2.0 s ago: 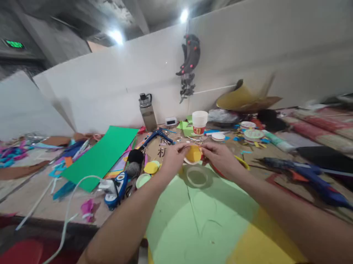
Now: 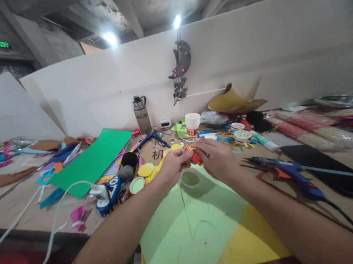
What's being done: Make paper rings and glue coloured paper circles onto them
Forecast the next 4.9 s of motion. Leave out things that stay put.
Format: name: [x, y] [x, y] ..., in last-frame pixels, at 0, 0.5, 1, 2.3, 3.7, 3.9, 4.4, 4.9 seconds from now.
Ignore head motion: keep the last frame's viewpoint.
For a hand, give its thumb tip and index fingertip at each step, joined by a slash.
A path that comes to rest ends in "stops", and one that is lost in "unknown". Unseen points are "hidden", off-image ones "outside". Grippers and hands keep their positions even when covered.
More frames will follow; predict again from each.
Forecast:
yellow paper circle: [192, 147] [195, 148] [198, 148] [205, 143] [203, 146] [204, 146] [221, 133] hidden
red and white paper ring: [192, 155] [194, 156] [194, 156] [196, 150] [198, 157] [199, 157] [191, 149] [169, 138]
left hand: [195, 151]/[192, 157] [196, 151]/[193, 157] [196, 150]/[192, 158] [183, 139]/[187, 151] [198, 153]/[194, 160] [199, 153]/[193, 160] [190, 147]/[188, 150] [168, 136]/[167, 137]
right hand: [196, 148]/[191, 147] [197, 147]/[193, 147] [198, 146]/[193, 149] [200, 142]/[196, 141] [202, 139]/[200, 141] [202, 138]/[202, 140] [216, 124]/[218, 128] [207, 170]/[201, 173]

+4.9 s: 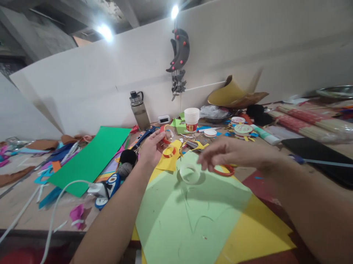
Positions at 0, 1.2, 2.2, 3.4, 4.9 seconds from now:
red and white paper ring: [167, 134] [189, 145] [196, 139] [173, 138] hidden
left hand: [166, 132]/[165, 133] [193, 148]/[190, 151] [168, 149]/[170, 146] [172, 135]/[169, 139] [190, 161]/[191, 163]
right hand: [207, 166]/[201, 169] [190, 145]/[193, 149] [191, 145]/[196, 131] [189, 158]/[185, 137] [208, 156]/[208, 151]

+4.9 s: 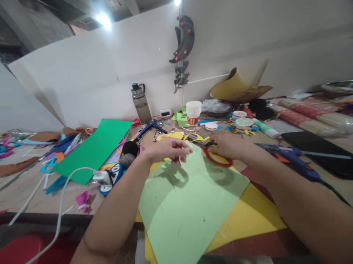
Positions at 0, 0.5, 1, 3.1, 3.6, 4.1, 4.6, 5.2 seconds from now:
pale paper ring: [190, 164] [190, 164] [190, 164] [164, 109] [174, 113] [177, 117] [178, 119] [181, 119]
red and yellow scissors: [212, 150] [216, 145] hidden [212, 131] [210, 140] [209, 140] [205, 141] [199, 142]
small light green paper piece: hidden hidden hidden [152, 123] [160, 125] [163, 126] stops
left hand: [191, 151]/[191, 153] [185, 158]/[171, 159] [180, 170]/[174, 163] [155, 123]/[152, 118] [162, 126]/[158, 117] [164, 127]/[160, 117] [167, 126]/[160, 115] [168, 127]/[164, 117]
right hand: [208, 147]/[208, 143] [212, 144]/[211, 135] unknown

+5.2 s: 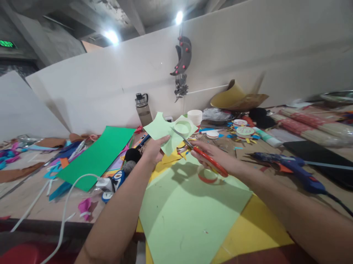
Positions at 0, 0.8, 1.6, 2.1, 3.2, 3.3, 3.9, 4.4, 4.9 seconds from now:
red and white paper ring: [209, 175] [209, 175] [209, 175] [212, 176] [199, 160] [199, 165] [197, 170] stops
red and yellow scissors: [200, 151] [200, 152] [213, 149] [209, 152] stops
small light green paper piece: [167, 132] [173, 137] [185, 152] [178, 144] [222, 128] stops
left hand: [171, 135]/[167, 125] [180, 138]/[177, 131] [189, 159]/[189, 149] [180, 143]/[179, 142] [185, 154]/[177, 160] [185, 155]/[180, 159] [197, 180]/[194, 162] [197, 179]/[195, 163] [199, 180]/[199, 165]
right hand: [188, 153]/[185, 149] [188, 153]/[191, 151] [209, 147]/[208, 141] [200, 164]/[211, 161] [198, 169]/[193, 152] [198, 173]/[192, 156] [197, 182]/[192, 163] [204, 179]/[198, 167] [203, 177]/[200, 170]

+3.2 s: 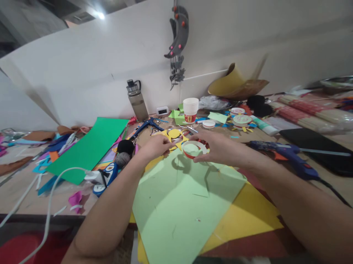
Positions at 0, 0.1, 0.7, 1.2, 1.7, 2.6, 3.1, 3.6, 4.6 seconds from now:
red and white paper ring: [192, 150] [192, 156] [191, 160] [192, 160] [191, 160] [189, 161] stops
blue hot glue gun: [288, 153] [288, 153] [288, 153] [288, 153] [288, 153] [286, 150] [300, 135] [234, 150] [212, 154]
left hand: [179, 145]/[171, 151] [179, 146]/[174, 150] [190, 170]/[188, 152] [191, 169]/[189, 154] [193, 170]/[193, 155] stops
right hand: [192, 160]/[187, 142] [191, 164]/[186, 146] [191, 172]/[186, 154] [198, 169]/[192, 157] [197, 167]/[194, 161] [283, 156]/[300, 167] [292, 149]/[307, 155] [230, 159]/[242, 163] [225, 162]/[220, 165]

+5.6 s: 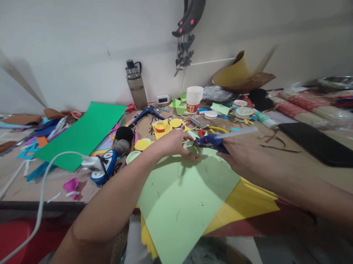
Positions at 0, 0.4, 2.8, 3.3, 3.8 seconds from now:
blue hot glue gun: [212, 142] [209, 141] hidden hidden [204, 133]

